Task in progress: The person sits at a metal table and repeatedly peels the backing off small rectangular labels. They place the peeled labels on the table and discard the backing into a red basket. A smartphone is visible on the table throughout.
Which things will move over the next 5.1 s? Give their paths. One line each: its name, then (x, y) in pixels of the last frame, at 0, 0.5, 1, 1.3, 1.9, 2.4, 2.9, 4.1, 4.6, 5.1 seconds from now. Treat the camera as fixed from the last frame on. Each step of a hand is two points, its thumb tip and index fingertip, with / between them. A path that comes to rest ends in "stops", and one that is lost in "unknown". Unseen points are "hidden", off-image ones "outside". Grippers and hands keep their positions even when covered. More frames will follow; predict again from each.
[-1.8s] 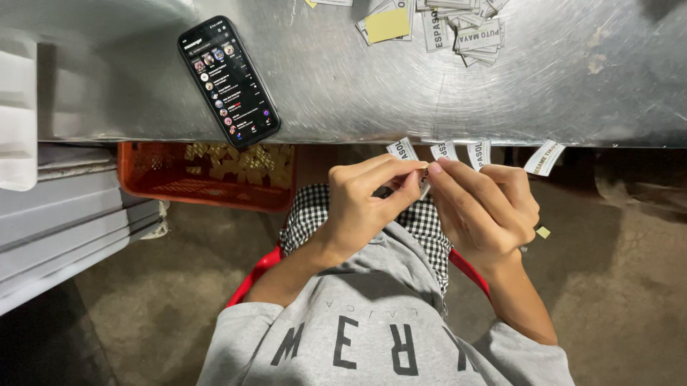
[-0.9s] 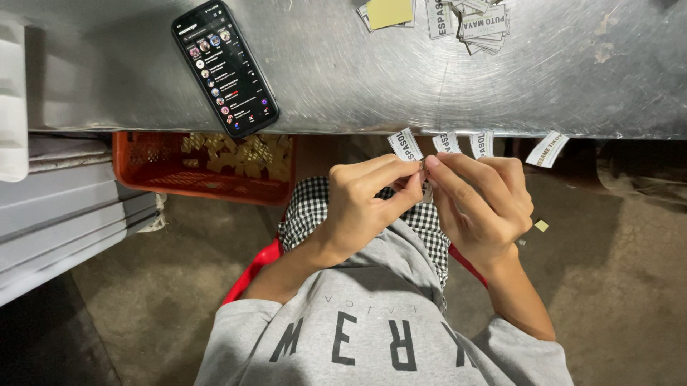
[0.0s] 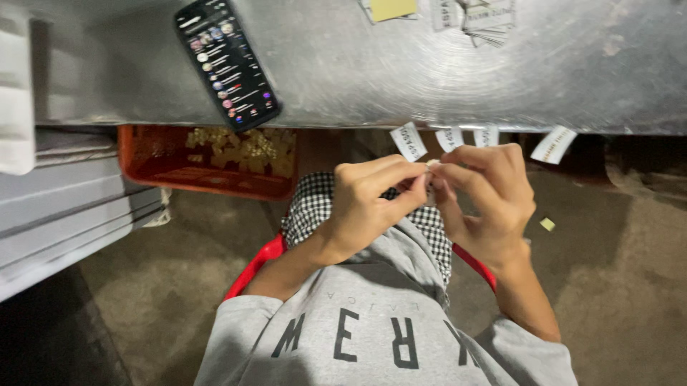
white Espasol label: (430, 177) (397, 202) (395, 205) (398, 203) (468, 214) (597, 155) (574, 171) stops
white Puto Maya label: hidden hidden hidden hidden hidden hidden hidden (431, 72) (434, 63) (475, 12)
left hand: (426, 178)/(431, 168) (404, 194)/(412, 180) (406, 192)/(411, 178) (408, 192)/(410, 179) (343, 160)/(339, 157) (244, 156)/(230, 151) (308, 156)/(302, 137) (359, 229)/(377, 197) (381, 169)/(392, 154) (372, 81)/(380, 73)
right hand: (437, 176)/(439, 167) (426, 188)/(427, 179) (423, 188)/(426, 182) (419, 192)/(421, 189) (492, 219)/(495, 201) (610, 149)/(617, 142) (533, 57)/(548, 48) (426, 95)/(452, 53) (423, 76)/(447, 62) (469, 22)/(482, 4)

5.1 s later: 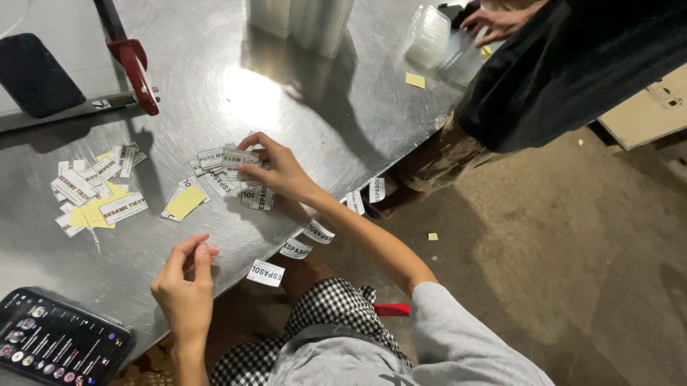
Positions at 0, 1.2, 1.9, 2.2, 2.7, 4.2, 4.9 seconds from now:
bunch of white labels: hidden (213, 191) (216, 194) (213, 180) (209, 159) hidden hidden
white Espasol label: hidden hidden (205, 227) (205, 226) (196, 218) (248, 263) (247, 265)
left hand: (202, 248)/(206, 238) (191, 243)/(188, 240) (187, 234)/(193, 235) (186, 232)/(193, 235) (178, 225)/(184, 227) (237, 257)/(234, 255) (239, 260)/(234, 259)
right hand: (241, 167)/(242, 151) (226, 198)/(225, 194) (226, 192)/(229, 190) unknown

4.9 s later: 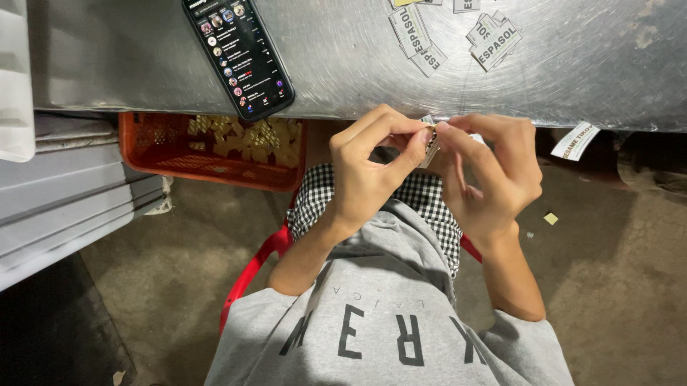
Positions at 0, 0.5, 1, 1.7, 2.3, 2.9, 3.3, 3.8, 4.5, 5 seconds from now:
white Espasol label: (428, 145) (432, 151) (424, 167) (585, 211) (623, 148) (636, 138) (642, 146) (632, 141) hidden hidden
yellow backing paper: hidden hidden hidden (298, 136) (238, 138) hidden hidden hidden hidden hidden
white Espasol label: (410, 30) (410, 30) (410, 30) (410, 30) (410, 30) (410, 30) (410, 30) (416, 31) (427, 33) (434, 149)
left hand: (425, 133)/(424, 127) (428, 135)/(425, 129) (427, 158)/(426, 148) (277, 134)/(271, 132) (287, 135)/(276, 119) (416, 55)/outside (424, 38)/outside unknown
right hand: (444, 137)/(445, 126) (441, 141)/(443, 126) (434, 155)/(452, 157) (595, 201)/(605, 215) (640, 133)/(652, 157) (622, 139)/outside (670, 151)/outside (622, 132)/(646, 140) (520, 143)/(535, 151) (449, 130)/(463, 118)

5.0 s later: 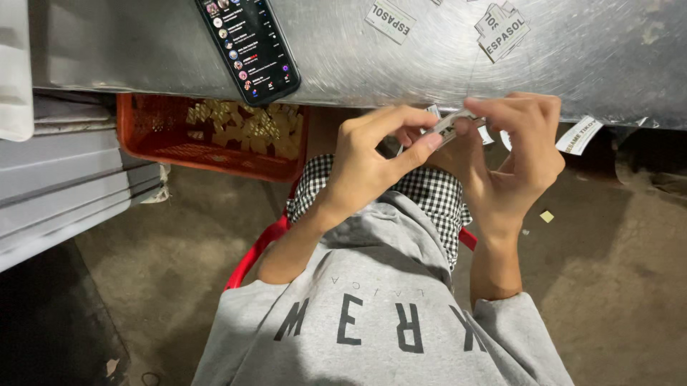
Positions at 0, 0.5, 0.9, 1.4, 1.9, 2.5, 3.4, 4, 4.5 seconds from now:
white Espasol label: (449, 127) (450, 126) (449, 124) (454, 125) (453, 122) (441, 139) (674, 150) (673, 147) (681, 141)
yellow backing paper: hidden hidden hidden hidden hidden hidden (396, 95) (350, 199) hidden
left hand: (435, 136)/(434, 119) (439, 130)/(434, 125) (442, 134)/(436, 127) (444, 136)/(440, 128) (443, 138)/(439, 131) (440, 145)/(436, 137) (386, 70)/(377, 79) (348, 173)/(346, 171) (262, 137)/(253, 119)
right hand: (458, 117)/(473, 104) (444, 128)/(456, 126) (441, 133)/(451, 124) (450, 139)/(463, 130) (443, 139)/(454, 128) (445, 145)/(457, 145) (677, 145)/outside (680, 126)/(675, 135) (476, 56)/(525, 13)

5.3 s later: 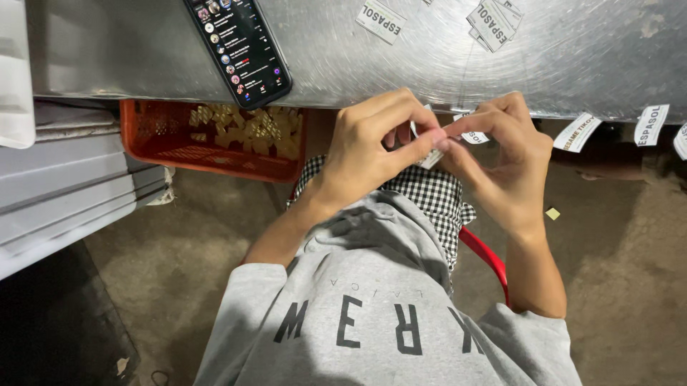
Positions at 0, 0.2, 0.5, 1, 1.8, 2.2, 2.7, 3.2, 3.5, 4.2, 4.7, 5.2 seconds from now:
white Espasol label: (430, 154) (431, 160) (434, 158) (423, 164) (418, 170) (421, 173) (409, 191) (539, 185) outside outside outside hidden
yellow backing paper: hidden hidden hidden hidden hidden hidden hidden (329, 143) (273, 136) hidden hidden hidden
white Espasol label: (491, 25) (491, 25) (491, 25) (491, 25) (491, 25) (491, 25) (491, 25) (491, 25) (491, 25) (491, 25) (474, 20) (458, 57)
left hand: (442, 137)/(431, 126) (432, 133)/(427, 133) (427, 151)/(425, 144) (425, 151)/(423, 145) (420, 152)/(418, 145) (422, 157)/(423, 150) (418, 170)/(415, 161) (328, 129)/(318, 121) (264, 122)/(258, 119) (308, 132)/(297, 110) (364, 172)/(364, 137) (410, 122)/(408, 83)
right hand: (439, 143)/(453, 132) (436, 153)/(451, 143) (439, 146)/(453, 139) (439, 148)/(442, 140) (424, 160)/(430, 140) (426, 162)/(443, 158) (428, 177)/(431, 171) (560, 176)/(584, 195) outside outside (476, 43)/(508, 22) (466, 80)/(491, 81)

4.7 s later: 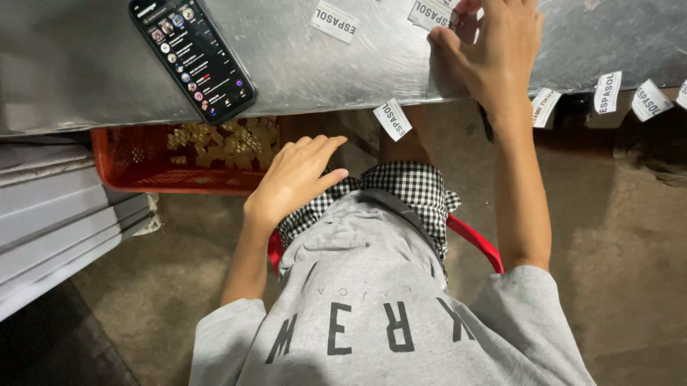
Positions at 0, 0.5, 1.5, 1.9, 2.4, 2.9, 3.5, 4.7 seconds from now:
white Espasol label: (432, 13) (419, 50) (379, 111) (378, 143) (227, 153) hidden hidden hidden
white Espasol label: hidden (424, 17) (424, 17) (423, 20) (422, 24) (388, 78) (389, 70) (394, 46)
left hand: (345, 174)/(341, 139) (381, 119)/(374, 81) (369, 107)/(367, 103) (369, 125)/(365, 121) (234, 167)/(227, 169) (350, 164)/(348, 129) (381, 70)/(378, 53) (391, 52)/(381, 48)
right hand: (438, 35)/(466, 11) (432, 72)/(456, 70) (406, 142)/(418, 134) (449, 43)/(469, 17) (445, 40)/(465, 26) (410, 89)/(421, 78) (412, 68)/(422, 56) (406, 52)/(411, 44)

